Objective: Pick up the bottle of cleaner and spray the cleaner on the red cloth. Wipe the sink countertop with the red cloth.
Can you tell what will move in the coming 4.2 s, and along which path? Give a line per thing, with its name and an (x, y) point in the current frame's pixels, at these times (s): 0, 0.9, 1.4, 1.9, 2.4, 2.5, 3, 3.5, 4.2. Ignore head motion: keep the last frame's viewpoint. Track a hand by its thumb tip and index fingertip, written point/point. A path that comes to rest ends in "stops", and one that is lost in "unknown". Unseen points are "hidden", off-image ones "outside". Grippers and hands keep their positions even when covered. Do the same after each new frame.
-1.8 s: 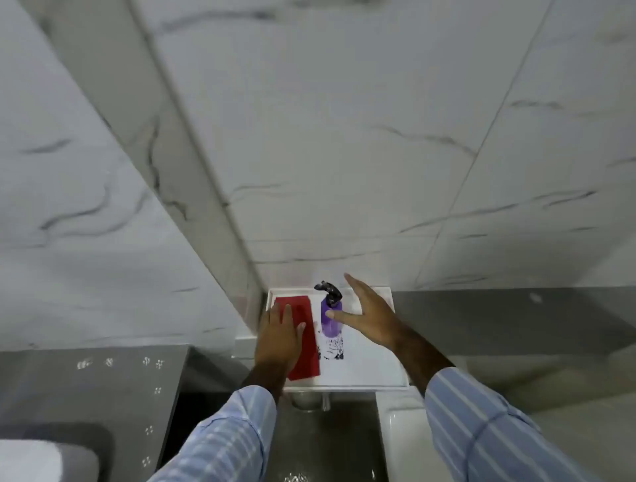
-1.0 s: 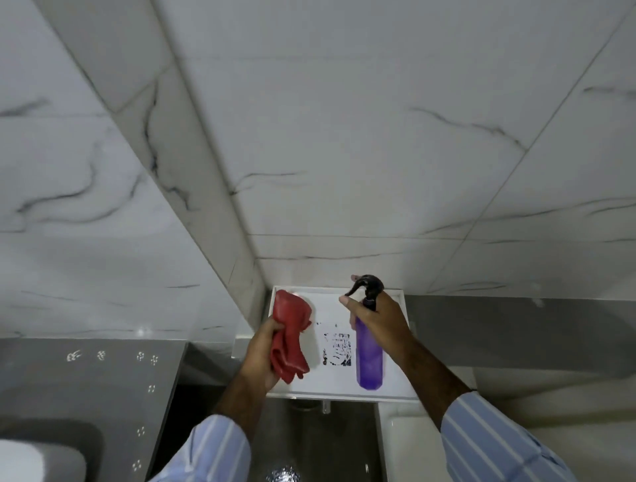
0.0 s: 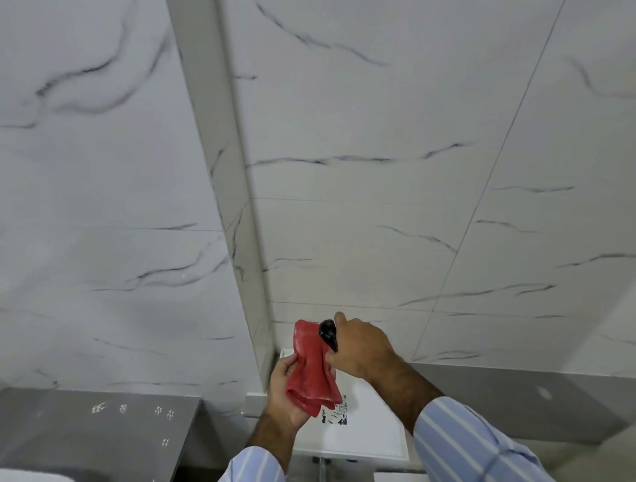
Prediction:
red cloth: (313, 368) (305, 366) (299, 370) (274, 403) (278, 408) (277, 413) (162, 453) (71, 423) (67, 411)
purple spray bottle: (332, 338) (372, 350) (364, 368) (330, 367) (332, 367) (332, 367) (332, 367) hidden hidden
left hand: (306, 355)/(325, 353) (297, 354)/(318, 356) (290, 360)/(313, 363) (268, 391)/(289, 395) (273, 395)/(293, 397) (274, 401)/(293, 404) (147, 461)/(184, 446) (43, 419)/(35, 422) (37, 436)/(40, 430)
right hand: (329, 350)/(339, 322) (324, 349)/(333, 319) (328, 341)/(341, 330) (330, 359)/(330, 355) (331, 355)/(352, 333) (340, 354)/(338, 351) (172, 405)/(179, 401) (100, 401)/(101, 396) (110, 404)/(99, 401)

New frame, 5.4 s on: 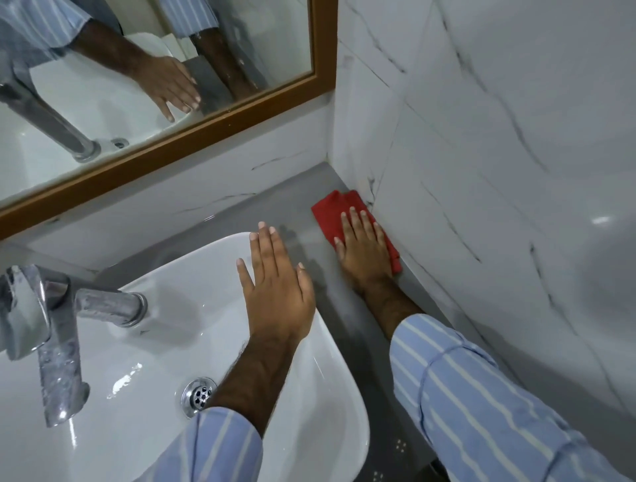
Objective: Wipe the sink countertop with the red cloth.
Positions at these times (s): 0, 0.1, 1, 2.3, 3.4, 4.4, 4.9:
red cloth: (350, 225) (364, 244) (433, 342) (404, 424) outside outside outside
left hand: (297, 263)/(271, 232) (297, 263)/(271, 232) (296, 266)/(268, 233) outside/(166, 455) outside outside outside
right hand: (338, 240)/(348, 215) (351, 257)/(361, 232) (419, 365)/(431, 329) (376, 437)/(403, 401) outside outside outside

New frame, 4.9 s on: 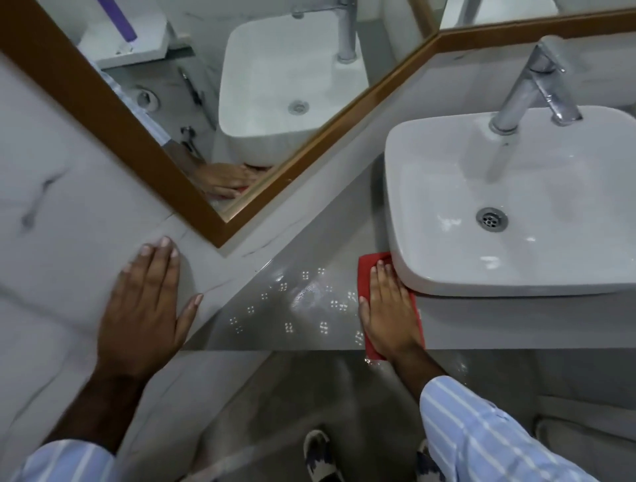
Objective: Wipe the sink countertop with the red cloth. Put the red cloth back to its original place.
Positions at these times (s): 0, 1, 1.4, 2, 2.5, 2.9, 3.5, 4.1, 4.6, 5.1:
red cloth: (386, 303) (296, 310) (263, 313) (370, 320) (241, 329) (269, 326) (346, 324) (359, 323) (464, 335) outside
left hand: (193, 294)/(165, 248) (194, 283)/(169, 242) (196, 284)/(173, 244) (195, 283)/(169, 244) (198, 285)/(173, 244) (200, 288)/(174, 243) (313, 292)/(300, 264) (330, 301)/(326, 294) (421, 299)/(411, 281) outside
right hand: (366, 298)/(379, 270) (282, 318)/(286, 287) (239, 323)/(247, 292) (356, 325)/(366, 295) (223, 347)/(228, 314) (256, 337)/(263, 305) (350, 358)/(378, 382) (378, 357)/(383, 351) (512, 377)/(519, 368) outside

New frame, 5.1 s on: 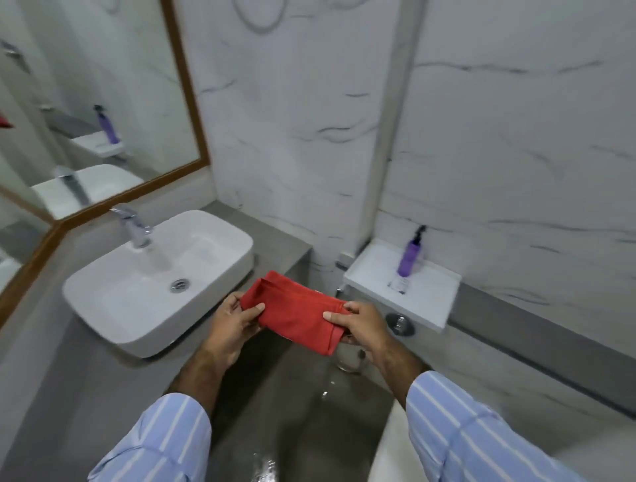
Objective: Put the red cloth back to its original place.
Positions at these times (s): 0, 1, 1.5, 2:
red cloth: (295, 312) outside (472, 323) (377, 255)
left hand: (264, 309)/(256, 300) (587, 425)/(584, 401) (447, 294)/(444, 282) (371, 233)/(375, 228)
right hand: (323, 318)/(329, 314) outside (501, 351)/(502, 351) (378, 270)/(382, 274)

